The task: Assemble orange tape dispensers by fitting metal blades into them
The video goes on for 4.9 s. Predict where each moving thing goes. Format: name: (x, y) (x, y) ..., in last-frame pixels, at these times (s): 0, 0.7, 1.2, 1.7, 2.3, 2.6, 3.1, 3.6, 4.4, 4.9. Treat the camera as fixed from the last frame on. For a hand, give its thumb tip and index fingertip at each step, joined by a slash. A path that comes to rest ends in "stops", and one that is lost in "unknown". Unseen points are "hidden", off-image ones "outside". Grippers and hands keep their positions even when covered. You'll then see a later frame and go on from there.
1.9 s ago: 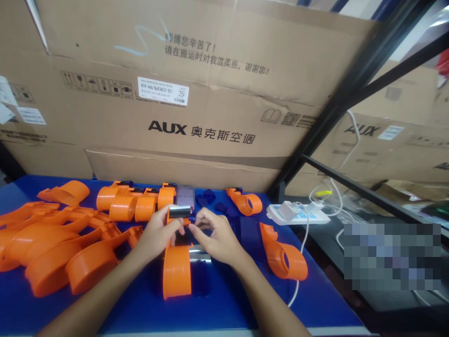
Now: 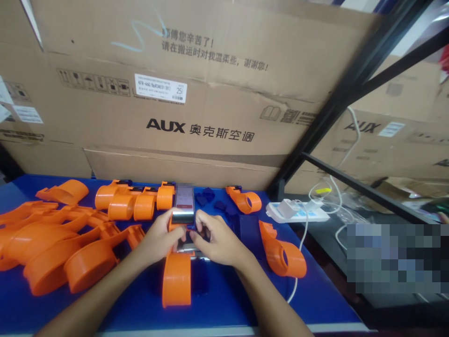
orange tape dispenser: (177, 269) (186, 266) (178, 263) (166, 241) (168, 242) (173, 245) (186, 253) (189, 250) (196, 227) (198, 227)
small dark blue plastic clip: (190, 229) (197, 219) (188, 217) (160, 197) (164, 198) (170, 202) (176, 207) (175, 207) (180, 210) (181, 211)
translucent blue guard plate: hidden hidden hidden hidden (210, 216) (213, 213) (212, 215) (202, 208) stops
left hand: (183, 229)/(187, 220) (194, 231)/(192, 202) (190, 218)/(193, 208) (158, 193)/(177, 200) (161, 195)/(180, 200) (169, 200)/(186, 202) (175, 207)/(193, 208) (176, 207)/(194, 205) (180, 211)/(177, 197) (181, 213)/(177, 196)
right hand: (194, 234)/(203, 234) (201, 213)/(200, 205) (196, 212)/(199, 208) (215, 219)/(222, 217) (207, 221)/(202, 207) (210, 212)/(203, 206) (215, 204)/(211, 204) (196, 213)/(201, 204) (200, 212)/(199, 201) (199, 213)/(198, 201)

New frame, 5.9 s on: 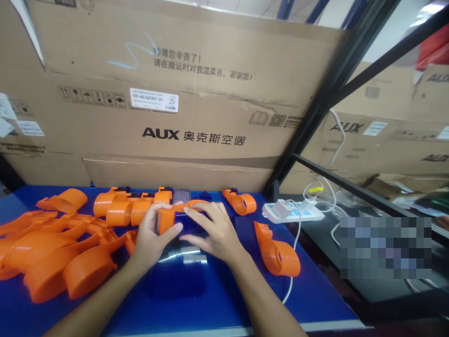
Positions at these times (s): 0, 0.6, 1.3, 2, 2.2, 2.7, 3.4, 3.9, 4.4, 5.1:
orange tape dispenser: (173, 217) (171, 217) (189, 221) (176, 215) (138, 204) (63, 195) (89, 199) stops
orange tape dispenser: (64, 201) (64, 201) (64, 201) (64, 201) (64, 201) hidden hidden (66, 197) (120, 193) (199, 246)
small dark blue plastic clip: hidden hidden (200, 195) (203, 192) (175, 187) (94, 191) hidden hidden hidden hidden
translucent blue guard plate: (188, 226) (187, 225) (199, 207) (194, 204) (162, 203) (84, 204) hidden hidden hidden hidden
left hand: (181, 222)/(170, 207) (177, 222)/(168, 206) (191, 239)/(184, 204) (167, 212)/(168, 203) (126, 197)/(129, 188) (74, 179)/(58, 184) unknown
right hand: (184, 237)/(184, 209) (182, 238)/(184, 208) (208, 203)/(196, 199) (229, 192)/(209, 191) (229, 192)/(206, 199) (227, 194)/(199, 210) (228, 193)/(206, 208) (228, 193)/(206, 207) (212, 198)/(198, 202) (206, 200)/(201, 204)

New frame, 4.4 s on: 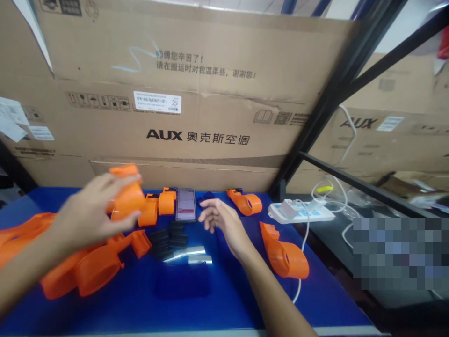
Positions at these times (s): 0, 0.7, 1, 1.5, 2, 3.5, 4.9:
orange tape dispenser: (126, 195) (204, 247) (179, 231) (165, 224) (167, 225) (169, 228) (173, 239)
silver metal blade: hidden hidden hidden hidden hidden (196, 251) (200, 209)
left hand: (133, 207)/(134, 177) (203, 217)/(206, 213) (183, 205)/(184, 219) (165, 200)/(167, 214) (166, 200)/(168, 214) (169, 201)/(171, 215) (178, 208)/(175, 211)
right hand: (216, 199)/(203, 203) (211, 201)/(205, 205) (212, 206)/(210, 206) (210, 214)/(211, 208) (209, 214)/(211, 211) (201, 248)/(202, 246) (208, 214)/(203, 208)

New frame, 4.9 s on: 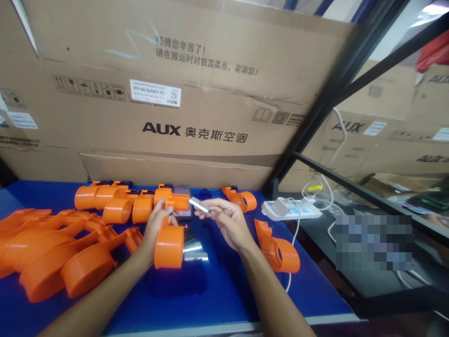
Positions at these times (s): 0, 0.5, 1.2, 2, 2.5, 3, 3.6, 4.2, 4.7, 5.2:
orange tape dispenser: (170, 237) (173, 244) (172, 242) (175, 241) (173, 244) (167, 240) (173, 245) (175, 246) (184, 252) (182, 250)
silver metal blade: (199, 206) (203, 200) (199, 201) (192, 200) (184, 200) (178, 197) (182, 200) (183, 200) (189, 205) (187, 203)
black plastic blade cover: hidden hidden hidden hidden hidden hidden (192, 235) (194, 236) (193, 211) (187, 207)
left hand: (175, 205)/(172, 208) (179, 207)/(176, 211) (176, 206)/(180, 216) (179, 207)/(182, 217) (176, 206)/(178, 222) (172, 204)/(171, 218) (177, 208)/(175, 219) (178, 208)/(176, 217) (187, 216)/(186, 207) (183, 211)/(183, 214)
right hand: (207, 211)/(202, 206) (211, 198)/(209, 203) (206, 201)/(202, 207) (207, 203)/(202, 201) (202, 207)/(194, 202) (193, 230)/(189, 232) (192, 235)/(190, 234) (198, 233)/(197, 231) (201, 213)/(198, 208) (205, 211)/(201, 196)

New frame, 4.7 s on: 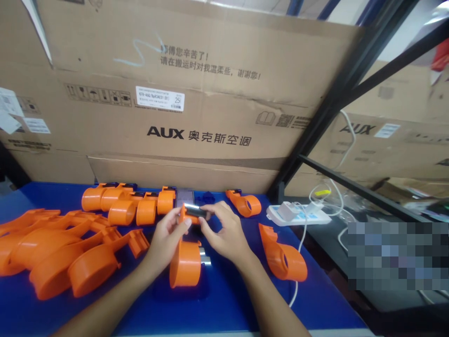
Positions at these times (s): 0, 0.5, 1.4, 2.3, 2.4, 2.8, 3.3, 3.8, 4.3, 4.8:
orange tape dispenser: (186, 254) (184, 252) hidden (182, 257) (182, 257) (187, 258) (184, 255) (181, 254) (182, 260) (181, 268)
silver metal blade: (192, 207) (190, 205) hidden (183, 207) (182, 207) (182, 208) (179, 206) (179, 205) (184, 211) (189, 213)
black plastic blade cover: (196, 213) (190, 209) hidden (183, 212) (182, 212) (182, 214) (179, 210) (179, 210) (184, 215) (189, 217)
small dark blue plastic clip: hidden hidden (209, 206) (209, 203) (209, 204) (204, 210) (193, 215) (191, 220) (193, 225) (201, 221)
right hand: (204, 216)/(201, 210) (208, 213)/(203, 198) (210, 206)/(205, 207) (208, 206)/(210, 198) (208, 206)/(209, 200) (201, 213)/(206, 210) (195, 216)/(197, 215) (194, 219)/(195, 222) (196, 227)/(200, 228) (204, 213)/(200, 207)

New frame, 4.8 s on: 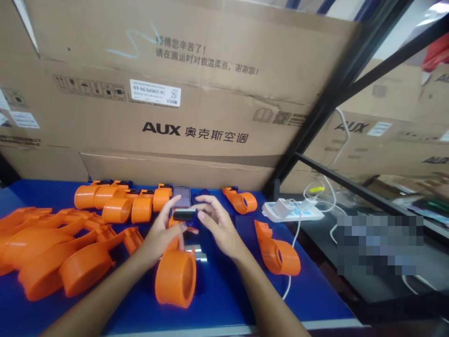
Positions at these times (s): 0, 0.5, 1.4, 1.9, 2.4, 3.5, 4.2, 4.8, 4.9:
orange tape dispenser: (176, 266) (178, 266) (170, 243) (170, 240) (170, 248) (192, 232) (175, 213) stops
small dark blue plastic clip: (197, 219) (190, 219) (170, 201) (166, 200) (166, 203) (174, 210) hidden hidden hidden
translucent blue guard plate: hidden hidden (207, 226) (211, 219) (196, 210) (196, 210) (191, 221) stops
left hand: (188, 222)/(180, 197) (194, 226)/(198, 210) (171, 202)/(184, 207) (167, 202)/(180, 200) (166, 202)/(181, 199) (178, 212)/(175, 198) (182, 215)/(171, 200) (181, 214)/(169, 203) (179, 213)/(170, 200)
right hand: (200, 211)/(196, 205) (193, 214)/(196, 208) (206, 231)/(211, 233) (203, 208)/(206, 217) (195, 210)/(193, 199) (193, 217)/(190, 201) (187, 233)/(187, 204) stops

